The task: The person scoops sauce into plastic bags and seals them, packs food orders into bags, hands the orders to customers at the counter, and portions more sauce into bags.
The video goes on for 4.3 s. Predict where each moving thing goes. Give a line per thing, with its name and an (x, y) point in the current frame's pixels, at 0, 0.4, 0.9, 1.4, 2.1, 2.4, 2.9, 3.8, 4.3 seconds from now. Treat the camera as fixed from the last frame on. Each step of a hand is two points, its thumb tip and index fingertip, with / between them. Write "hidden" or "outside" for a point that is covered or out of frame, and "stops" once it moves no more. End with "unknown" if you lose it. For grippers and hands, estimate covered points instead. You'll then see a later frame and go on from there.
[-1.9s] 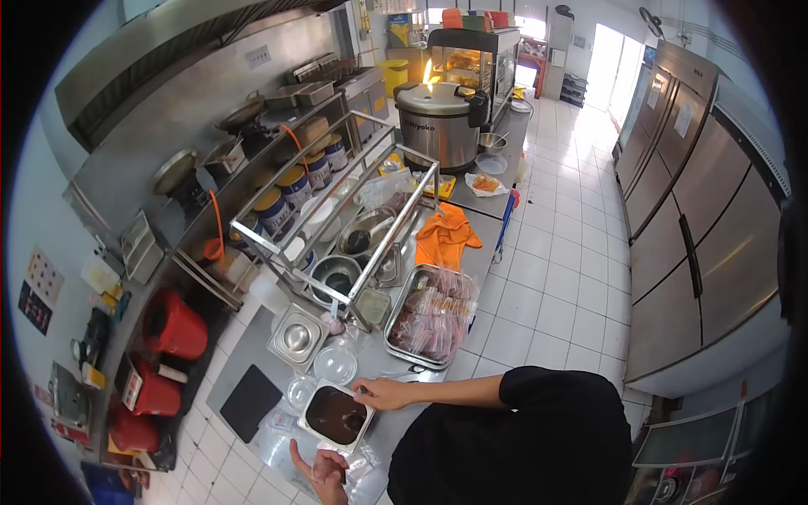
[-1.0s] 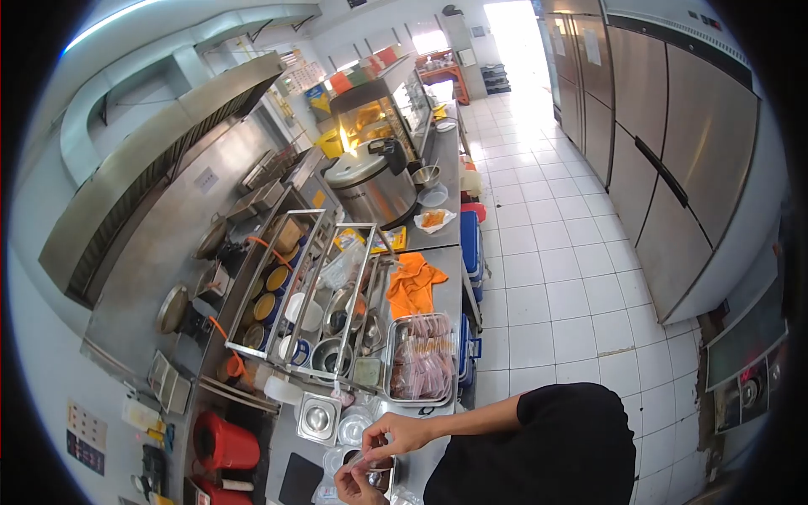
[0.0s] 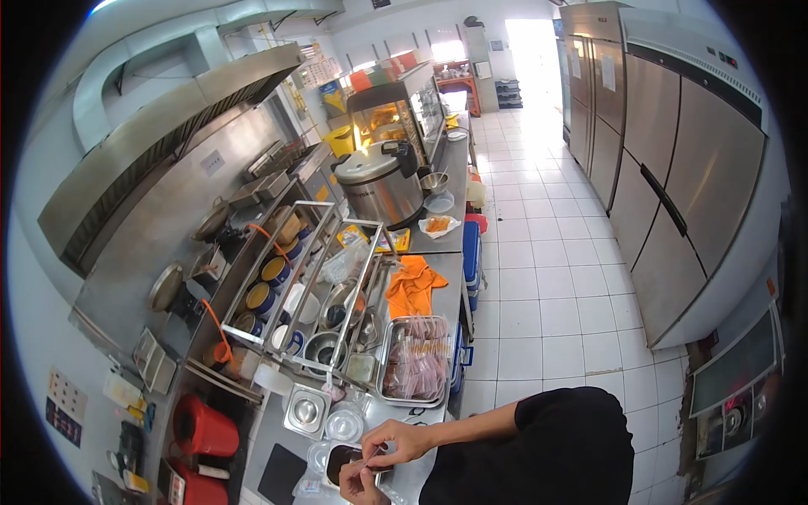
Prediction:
small clear plastic sauce bag: (367, 462) (371, 472) (382, 455) (420, 333) hidden hidden hidden hidden hidden
small clear plastic sauce bag: hidden hidden hidden outside outside outside (342, 474) (354, 481) (354, 481)
left hand: (366, 468)/(363, 467) (368, 474)/(367, 475) (385, 464)/(376, 457) outside outside outside (342, 483)/(344, 481) (360, 476)/(362, 480) (362, 482)/(362, 490)
right hand: (373, 466)/(372, 463) (376, 468)/(378, 468) (384, 439)/(384, 439) (405, 331)/(402, 328) (370, 411)/(362, 412) (360, 468)/(349, 469) (352, 470)/(357, 465) (365, 473)/(368, 470) (361, 477)/(366, 471)

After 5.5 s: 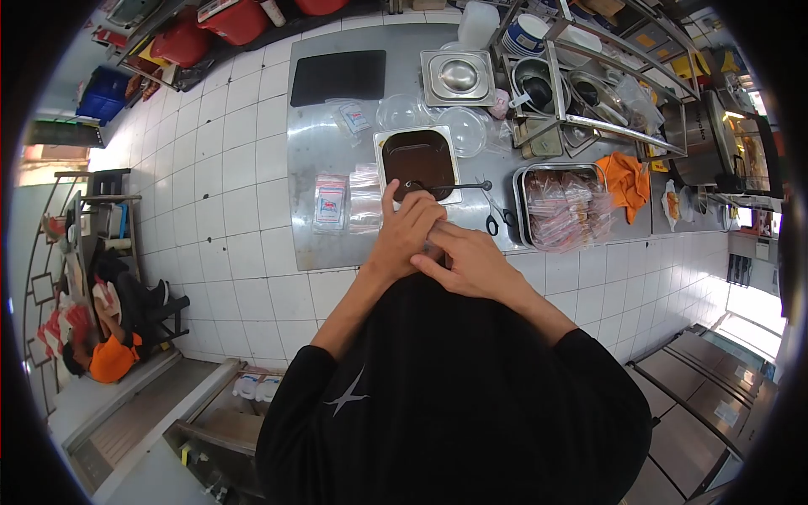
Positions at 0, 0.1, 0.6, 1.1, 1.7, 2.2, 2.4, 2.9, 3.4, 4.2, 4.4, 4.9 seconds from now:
black long-handled ladle: (444, 187) (444, 187) (441, 189) (435, 179) (465, 151) (481, 142) (481, 145) (476, 152) (469, 168) (439, 176) (451, 193) (433, 187)
small clear plastic sauce bag: (433, 250) (415, 241) (357, 212) (352, 205) (387, 176) (416, 163) (424, 161) (418, 156) (417, 148) (365, 213) (436, 269) (604, 364)
left hand: (441, 238)/(442, 216) (441, 243)/(450, 223) (373, 202)/(368, 194) (368, 197)/(358, 187) (396, 174)/(390, 160) (424, 164)/(420, 148) (443, 157)/(436, 142) (449, 153)/(441, 137) (453, 147)/(442, 135) (392, 205)/(386, 195) (459, 289)/(459, 251) (603, 360)/(606, 345)
right hand: (421, 263)/(430, 246) (420, 275)/(436, 256) (480, 179)/(466, 183) (470, 164)/(456, 168) (543, 159)/(529, 158) (581, 162)/(564, 163) (591, 169)/(571, 170) (594, 226)/(562, 214) (550, 244)/(537, 251) (486, 188)/(472, 183) (472, 233)/(484, 195) (603, 374)/(606, 371)

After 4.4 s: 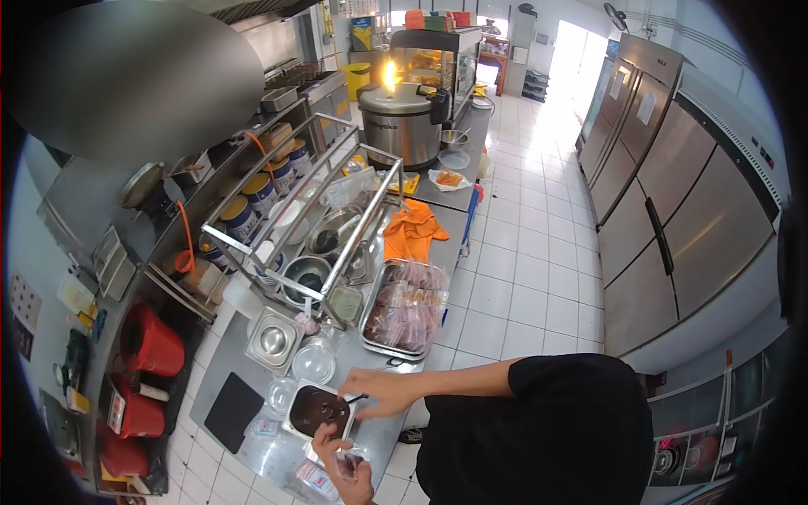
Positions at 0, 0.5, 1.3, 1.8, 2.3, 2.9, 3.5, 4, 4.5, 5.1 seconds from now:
small clear plastic sauce bag: (348, 463) (496, 356) (603, 280) (529, 220) (415, 236) hidden hidden hidden hidden hidden
left hand: (369, 457)/(348, 444) (487, 361)/(476, 355) (598, 282)/(596, 279) (523, 224)/(522, 220) (407, 239)/(406, 241) (424, 200)/(412, 197) (530, 121)/(524, 125) (548, 91)/(541, 93) (522, 129)/(519, 133) (516, 109)/(514, 112)
right hand: (359, 420)/(339, 398) (509, 356)/(510, 349) (606, 278)/(604, 273) (526, 223)/(526, 218) (423, 230)/(422, 229) (488, 196)/(486, 199) (535, 129)/(541, 136) (577, 187)/(577, 191) (557, 139)/(557, 142) (545, 115)/(545, 118)

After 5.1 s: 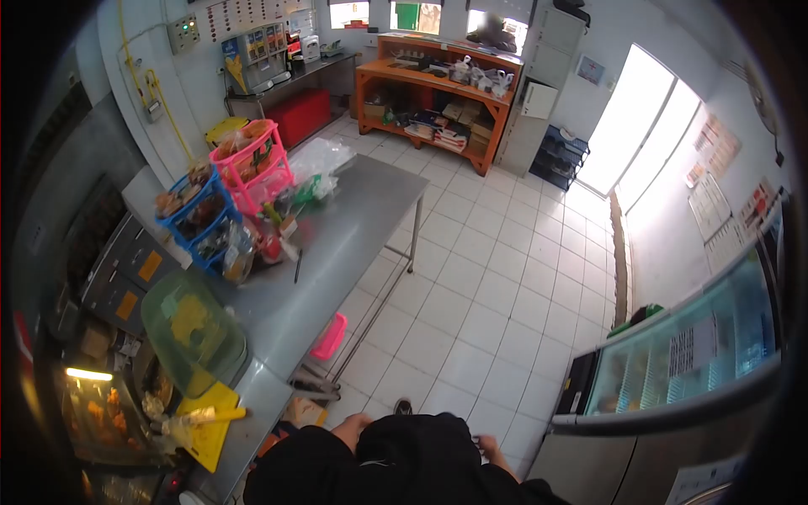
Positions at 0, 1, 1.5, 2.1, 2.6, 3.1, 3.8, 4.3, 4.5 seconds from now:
bagged red and white food box: (500, 86) (500, 86) (500, 86) (497, 87) (502, 89) (469, 48) stops
left hand: (374, 424)/(370, 426) (428, 234)/(428, 242) (445, 16)/(451, 12) (464, 17)/(469, 14) (453, 17)/(456, 16) (466, 46)/(469, 53) stops
right hand: (472, 436)/(471, 436) (503, 191)/(502, 196) (505, 172)/(505, 176) (499, 83)/(505, 83) (506, 89)/(507, 89) (471, 45)/(472, 48) (458, 47)/(458, 45) stops

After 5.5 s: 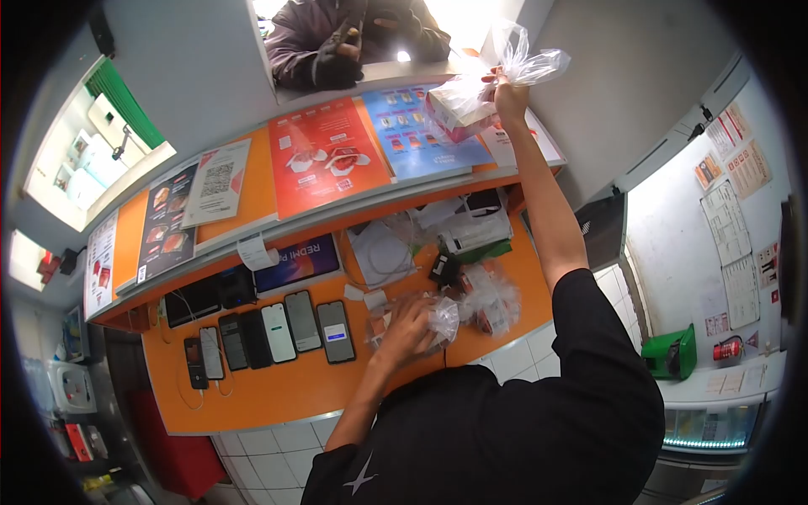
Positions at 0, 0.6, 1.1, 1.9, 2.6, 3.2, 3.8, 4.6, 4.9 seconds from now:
bagged red and white food box: (465, 106) hidden hidden (411, 120) stops
bagged blue and orange box with cream packet: (414, 323) (412, 325) (401, 334) (428, 354) (394, 344) (411, 357) (415, 357) (405, 362) (405, 362)
bagged orange and dark food box: (489, 299) (489, 299) (489, 299) (489, 299) (483, 299) (500, 312) (488, 318) (487, 306) (492, 304)
left hand: (432, 331)/(433, 310) (412, 321)/(419, 318) (406, 361)/(409, 370) (505, 440)/(500, 427) (404, 337)/(409, 351) (424, 344)/(426, 358) (425, 342)/(427, 353) (268, 396)/(262, 400) (268, 396)/(257, 401)
right hand: (498, 69)/(489, 69) (497, 113)/(502, 106) (471, 307)/(453, 318) (436, 325)/(422, 343) (497, 295)/(493, 274) (513, 288)/(499, 274) (508, 277)/(502, 269) (497, 290)/(498, 271) (525, 300)/(540, 286)

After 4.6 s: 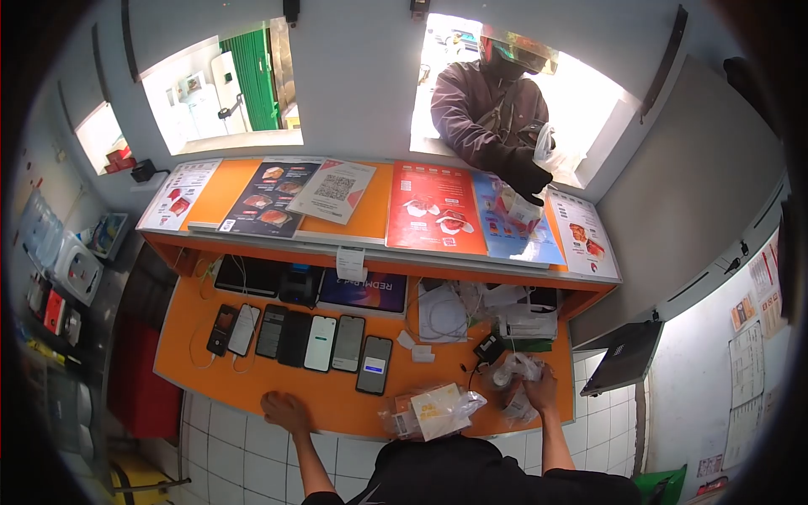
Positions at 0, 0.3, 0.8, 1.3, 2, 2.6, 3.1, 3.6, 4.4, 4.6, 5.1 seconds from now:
left hand: (284, 391)/(276, 391) (283, 391)/(269, 390) (289, 391)/(274, 388) (286, 387)/(276, 387) (375, 383)/(367, 370) (366, 391)/(356, 375) (379, 396)/(369, 367) (380, 395)/(371, 368) (359, 392)/(338, 382) (347, 395)/(329, 387) (347, 394)/(330, 385)
right hand: (532, 377)/(538, 361) (550, 395)/(567, 386) (538, 399)/(559, 390) (541, 393)/(564, 382) (537, 398)/(560, 386) (549, 397)/(567, 387) (558, 387)/(571, 382) (551, 396)/(559, 393) (560, 388)/(562, 391) (566, 386)/(565, 390) (567, 384)/(568, 386)

